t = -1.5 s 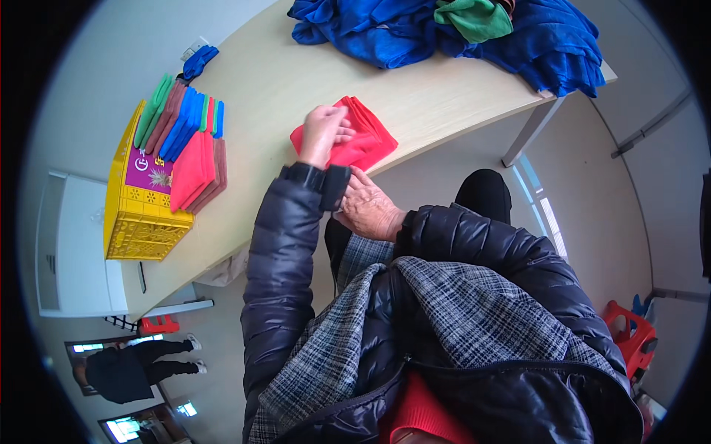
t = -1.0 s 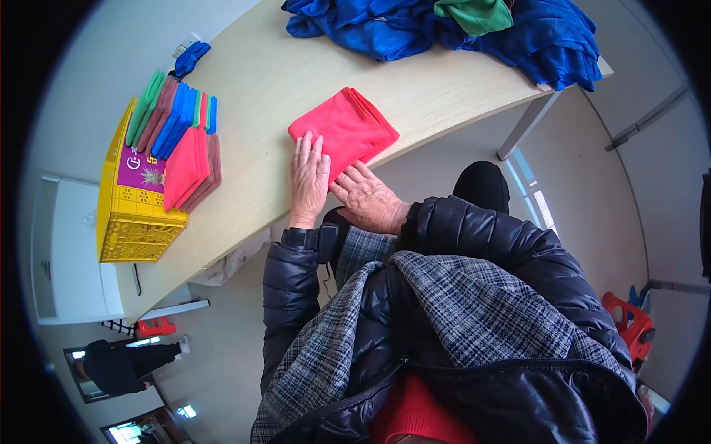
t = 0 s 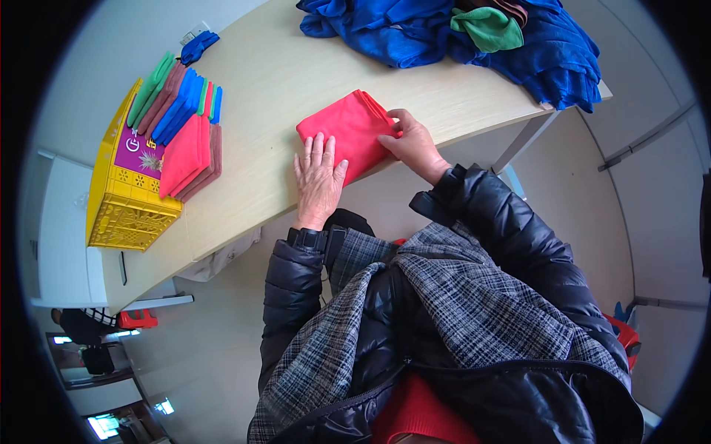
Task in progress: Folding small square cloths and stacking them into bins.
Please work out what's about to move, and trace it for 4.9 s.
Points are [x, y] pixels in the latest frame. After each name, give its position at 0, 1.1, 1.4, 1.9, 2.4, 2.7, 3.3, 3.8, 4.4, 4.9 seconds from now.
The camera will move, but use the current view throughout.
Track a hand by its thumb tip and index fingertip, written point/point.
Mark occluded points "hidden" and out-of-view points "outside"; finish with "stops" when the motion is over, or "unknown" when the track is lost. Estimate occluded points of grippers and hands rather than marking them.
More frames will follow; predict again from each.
left hand: [346, 163]/[331, 137] [345, 165]/[328, 141] [337, 146]/[320, 123] [349, 164]/[333, 139] [344, 168]/[340, 145] [335, 166]/[333, 144] [333, 184]/[336, 151] [339, 185]/[333, 155] [337, 177]/[324, 149] [337, 141]/[320, 122]
right hand: [384, 135]/[390, 120] [339, 133]/[340, 108] [344, 130]/[345, 106] [344, 128]/[345, 104] [344, 128]/[346, 104] [344, 127]/[348, 104] [345, 126]/[348, 102] [337, 147]/[335, 123] [373, 119]/[374, 96] [341, 130]/[341, 106]

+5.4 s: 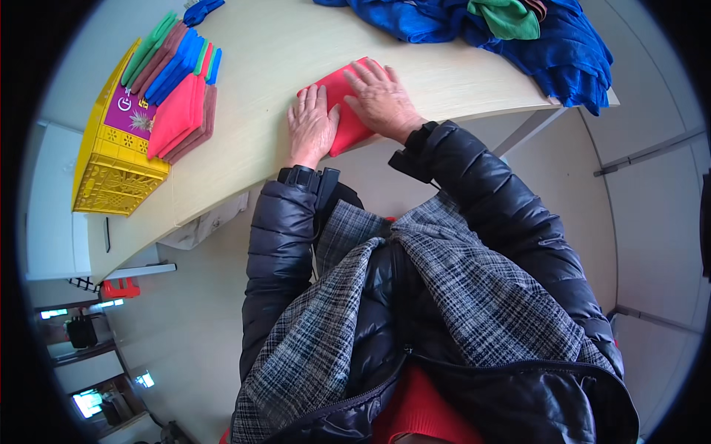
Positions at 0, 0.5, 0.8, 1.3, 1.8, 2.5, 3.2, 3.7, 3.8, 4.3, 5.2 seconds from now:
red cloth: [349, 104] [354, 103] [353, 101] [356, 102] [355, 101] [354, 99] [353, 102] [367, 106] [369, 106] [362, 105] [348, 105]
right hand: [352, 97]/[354, 69] [347, 107]/[348, 82] [359, 93]/[362, 70] [336, 99]/[337, 75] [373, 85]/[379, 65] [367, 106]/[368, 81] [391, 114]/[393, 95] [379, 99]/[385, 78] [375, 105]/[383, 79] [367, 102]/[369, 75] [350, 103]/[349, 79]

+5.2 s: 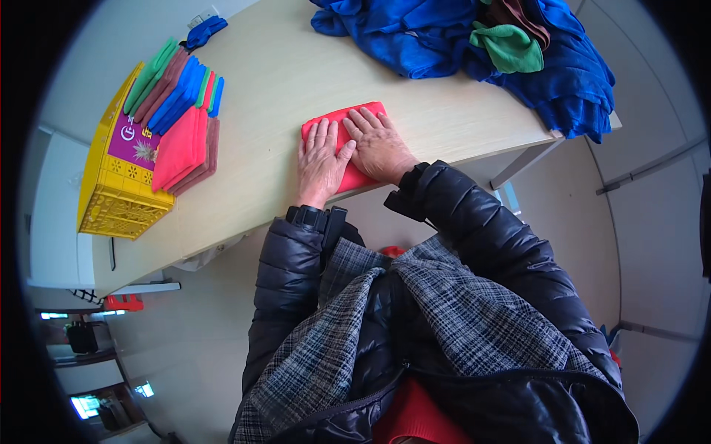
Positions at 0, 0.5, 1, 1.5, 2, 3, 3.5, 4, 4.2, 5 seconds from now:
left hand: [353, 143]/[331, 121] [353, 149]/[328, 129] [352, 154]/[328, 129] [358, 152]/[334, 125] [355, 152]/[332, 129] [84, 329]/[65, 231] unknown

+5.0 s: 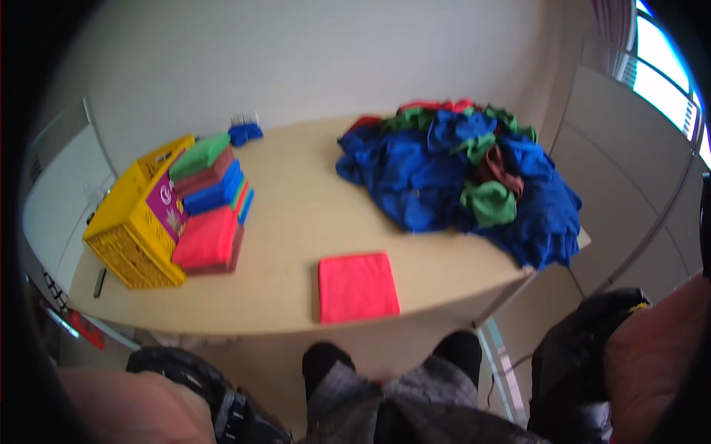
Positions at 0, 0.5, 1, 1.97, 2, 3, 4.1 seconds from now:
left hand: [111, 348]/[48, 213] [194, 378]/[163, 298] [218, 279]/[218, 237] [290, 310]/[293, 310] [292, 311]/[293, 311] [352, 280]/[345, 262] [358, 302]/[347, 278]

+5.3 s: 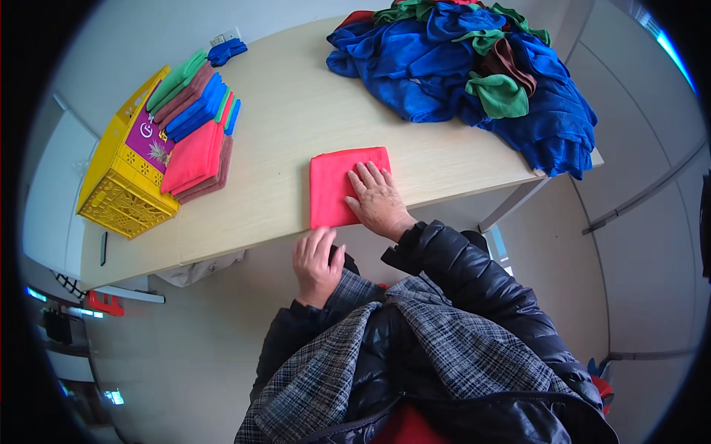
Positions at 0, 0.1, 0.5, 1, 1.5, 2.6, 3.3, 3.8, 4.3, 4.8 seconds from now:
red cloth: [351, 186] [346, 190] [325, 209] [307, 202] [182, 145] stops
brown cloth: [505, 63] [505, 63] [505, 63] [505, 63] [505, 63] [505, 63] [508, 63] [460, 14] [319, 150] [305, 141]
left hand: [342, 248]/[331, 222] [337, 254]/[328, 236] [316, 230]/[324, 224] [285, 207]/[287, 200] [159, 147]/[168, 138] [271, 196]/[273, 199] [291, 202]/[290, 204] [292, 204]/[290, 205] [275, 177]/[275, 175] [170, 175]/[175, 165]
right hand: [348, 199]/[353, 170] [342, 203]/[347, 173] [329, 222]/[328, 193] [347, 204]/[343, 189] [375, 190]/[372, 178] [439, 147]/[438, 145] [528, 77]/[533, 75] outside [331, 76]/[328, 83] [430, 38]/[423, 41]

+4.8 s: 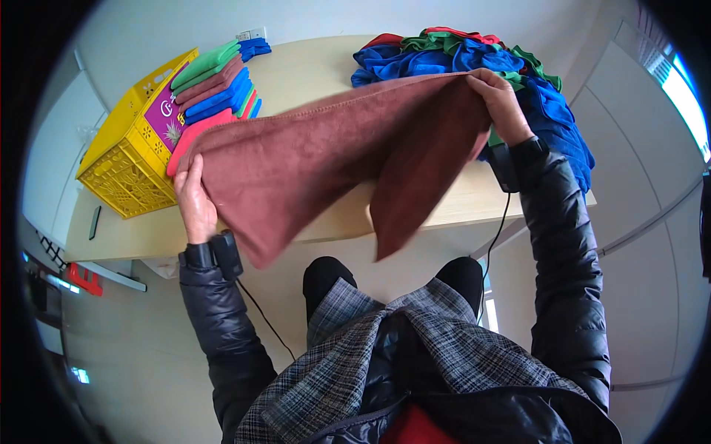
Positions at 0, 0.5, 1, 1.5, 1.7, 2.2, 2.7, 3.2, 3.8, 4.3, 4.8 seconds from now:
brown cloth: [339, 150] [352, 157] [341, 184] [330, 190] [333, 184] [338, 169] [346, 176] [347, 169] [332, 186] [349, 194] [349, 196]
left hand: [196, 155]/[201, 147] [199, 141]/[203, 133] [190, 143]/[191, 136] [187, 144]/[189, 139] [187, 144]/[188, 139] [173, 140]/[177, 135] [159, 151]/[162, 144] [176, 144]/[180, 141] [283, 146]/[286, 154] [354, 192]/[349, 188] [359, 206]/[360, 198]
right hand: [467, 77]/[461, 78] [463, 110]/[462, 114] [453, 174]/[456, 172] [473, 193]/[474, 189] [489, 178]/[488, 178] [528, 149]/[526, 151] [532, 147]/[530, 151] [497, 100]/[495, 104] [385, 148]/[384, 154] [361, 184]/[361, 195] [366, 192]/[361, 200]

